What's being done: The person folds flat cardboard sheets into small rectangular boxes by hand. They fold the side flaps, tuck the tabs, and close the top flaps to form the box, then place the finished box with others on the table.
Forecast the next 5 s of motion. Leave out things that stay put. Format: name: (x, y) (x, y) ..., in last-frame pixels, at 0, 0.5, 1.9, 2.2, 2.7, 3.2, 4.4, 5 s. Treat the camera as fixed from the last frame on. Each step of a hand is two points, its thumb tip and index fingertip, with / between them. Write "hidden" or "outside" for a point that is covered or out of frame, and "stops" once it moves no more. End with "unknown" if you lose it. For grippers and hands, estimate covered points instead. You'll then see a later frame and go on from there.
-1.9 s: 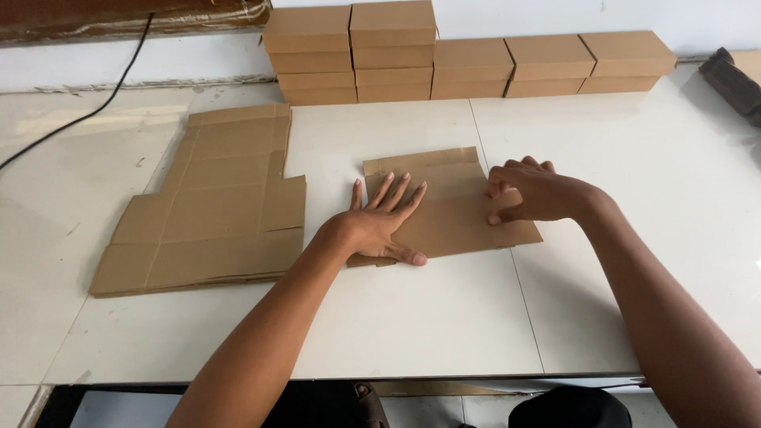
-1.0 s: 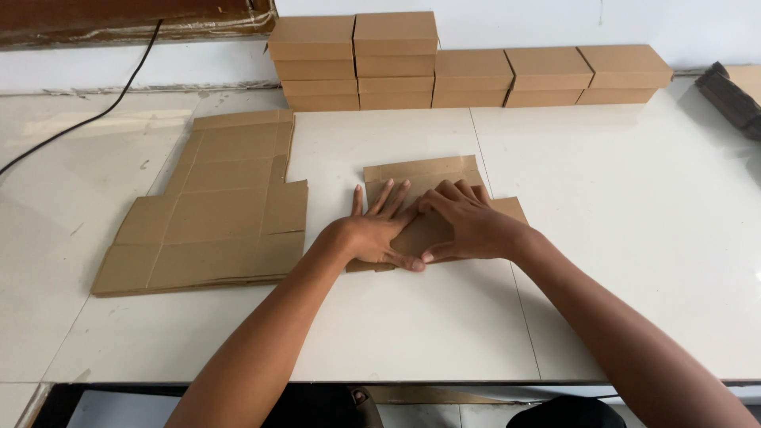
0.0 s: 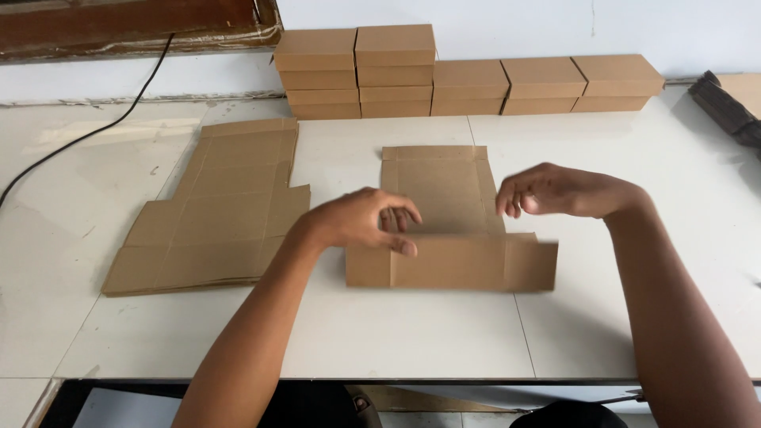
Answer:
brown die-cut cardboard box sheet: (445, 226) (448, 250) (467, 290) (463, 288) (466, 288) (464, 291) (449, 253) (454, 251)
left hand: (414, 255)/(418, 227) (454, 297)/(461, 279) (443, 232)/(430, 196) (438, 227)/(426, 193) (434, 228)/(426, 192) (414, 201)/(409, 215) (433, 241)/(442, 192) (442, 234)/(430, 184)
right hand: (520, 204)/(504, 222) (470, 189)/(483, 150) (441, 214)/(432, 193) (464, 207)/(460, 193) (432, 217)/(426, 193) (461, 196)/(469, 193) (475, 230)/(467, 230) (440, 224)/(440, 187)

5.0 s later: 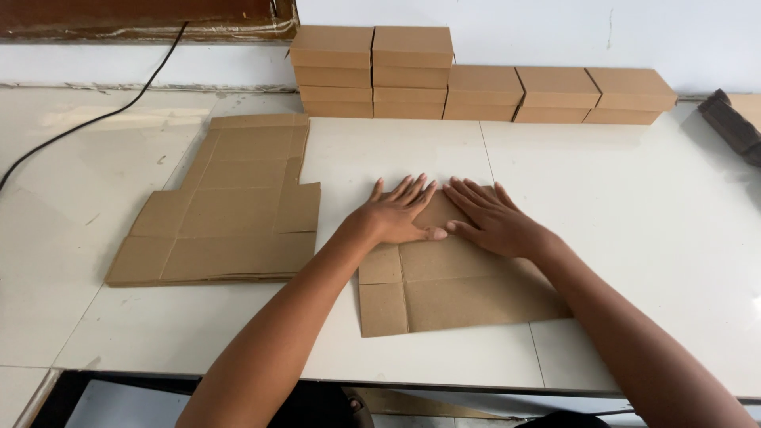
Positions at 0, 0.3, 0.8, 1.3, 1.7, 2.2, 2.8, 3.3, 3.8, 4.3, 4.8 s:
left hand: (446, 235)/(436, 185) (434, 234)/(421, 184) (407, 238)/(403, 183) (451, 253)/(441, 195) (421, 223)/(425, 199) (416, 160)/(413, 138) (409, 170)/(429, 166) (425, 196)/(420, 168) (420, 189)/(413, 163) (419, 190)/(412, 165) (413, 184)/(406, 161)
right hand: (445, 224)/(445, 188) (466, 229)/(476, 179) (495, 228)/(504, 164) (441, 235)/(444, 190) (483, 233)/(479, 192) (498, 176)/(493, 160) (508, 164)/(504, 174) (450, 221)/(446, 180) (381, 395)/(333, 340) (409, 363)/(420, 352) (402, 330)/(427, 315)

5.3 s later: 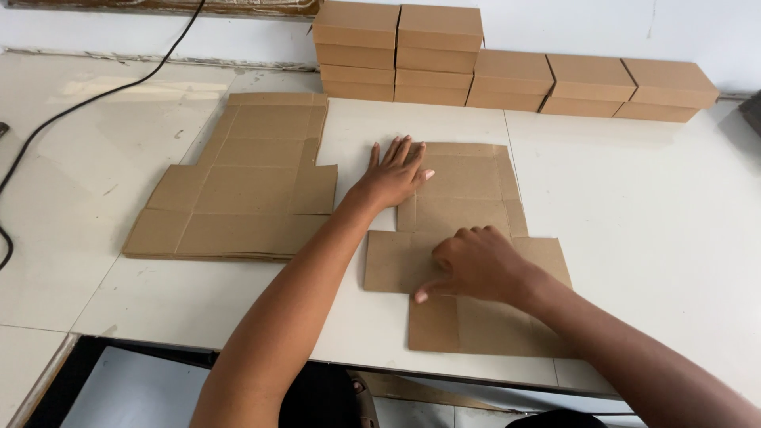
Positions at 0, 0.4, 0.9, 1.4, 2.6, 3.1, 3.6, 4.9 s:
left hand: (431, 170)/(424, 148) (432, 170)/(426, 148) (433, 171)/(427, 148) (433, 171)/(427, 149) (409, 189)/(385, 185) (419, 192)/(401, 169) (432, 204)/(423, 185) (429, 184)/(403, 160)
right hand: (419, 293)/(455, 276) (399, 305)/(355, 277) (406, 317)/(420, 277) (411, 304)/(407, 244) (414, 271)/(419, 209) (436, 231)/(433, 201) (437, 235)/(440, 193) (432, 236)/(435, 194)

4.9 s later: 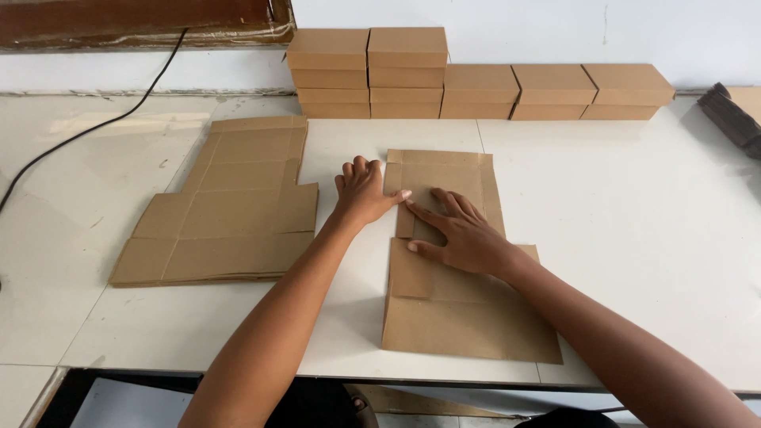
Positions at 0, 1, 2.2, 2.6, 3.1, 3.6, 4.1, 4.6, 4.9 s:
brown die-cut cardboard box sheet: (451, 250) (452, 265) (456, 270) (452, 271) stops
left hand: (407, 196)/(380, 175) (371, 163)/(365, 152) (407, 191)/(401, 161) (408, 196)/(395, 163) (404, 196)/(379, 169) (404, 187)/(408, 163) (408, 179)/(398, 158) (407, 180)/(397, 159) (409, 185)/(394, 161)
right hand: (409, 246)/(411, 205) (404, 270)/(399, 224) (402, 279)/(391, 212) (382, 283)/(375, 251) (386, 271)/(390, 209) (386, 268)/(386, 211) (380, 303)/(373, 256) (387, 339)/(369, 281) (407, 344)/(362, 284)

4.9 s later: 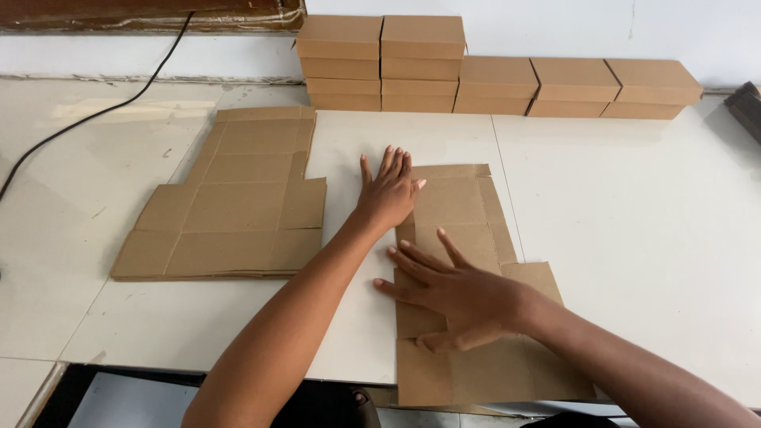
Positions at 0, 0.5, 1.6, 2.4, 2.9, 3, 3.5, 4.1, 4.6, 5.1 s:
brown die-cut cardboard box sheet: (461, 273) (459, 277) (486, 272) (485, 272) (485, 277) (486, 279) (478, 275) (473, 272) stops
left hand: (423, 180)/(407, 154) (436, 189)/(417, 161) (473, 196)/(467, 170) (459, 190)/(456, 176) (457, 189)/(462, 176) (459, 185)/(469, 159) (472, 196)/(472, 178) (471, 202)/(478, 180) (484, 213)/(480, 180) (489, 217)/(481, 178)
right hand: (420, 344)/(374, 281) (416, 370)/(366, 292) (489, 170)/(476, 157) (499, 184)/(493, 172) (477, 198)/(473, 189) (473, 197)/(475, 186) (482, 214)/(481, 214) (494, 216)/(493, 207) (497, 222)/(499, 222) (504, 268)/(512, 241)

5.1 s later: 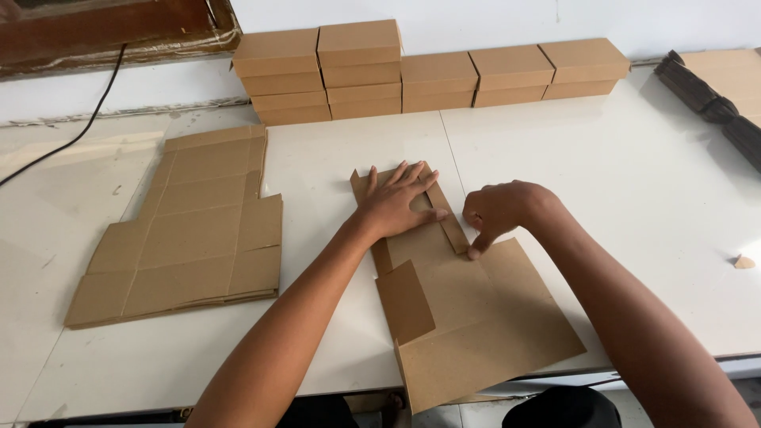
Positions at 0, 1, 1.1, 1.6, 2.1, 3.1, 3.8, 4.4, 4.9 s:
brown die-cut cardboard box sheet: (444, 264) (412, 251) (412, 251) (413, 253) (422, 249) (432, 249) stops
left hand: (450, 212)/(440, 174) (423, 194)/(409, 162) (425, 194)/(409, 162) (423, 196)/(410, 164) (425, 195)/(413, 162) (426, 195)/(415, 163) stops
right hand: (472, 260)/(478, 232) (445, 241)/(456, 231) (444, 235)/(463, 222) (473, 274)/(475, 247) (508, 267)/(524, 258) (529, 303)/(511, 269) (511, 308)/(516, 258) (490, 287)/(512, 256) (487, 343)/(497, 246)

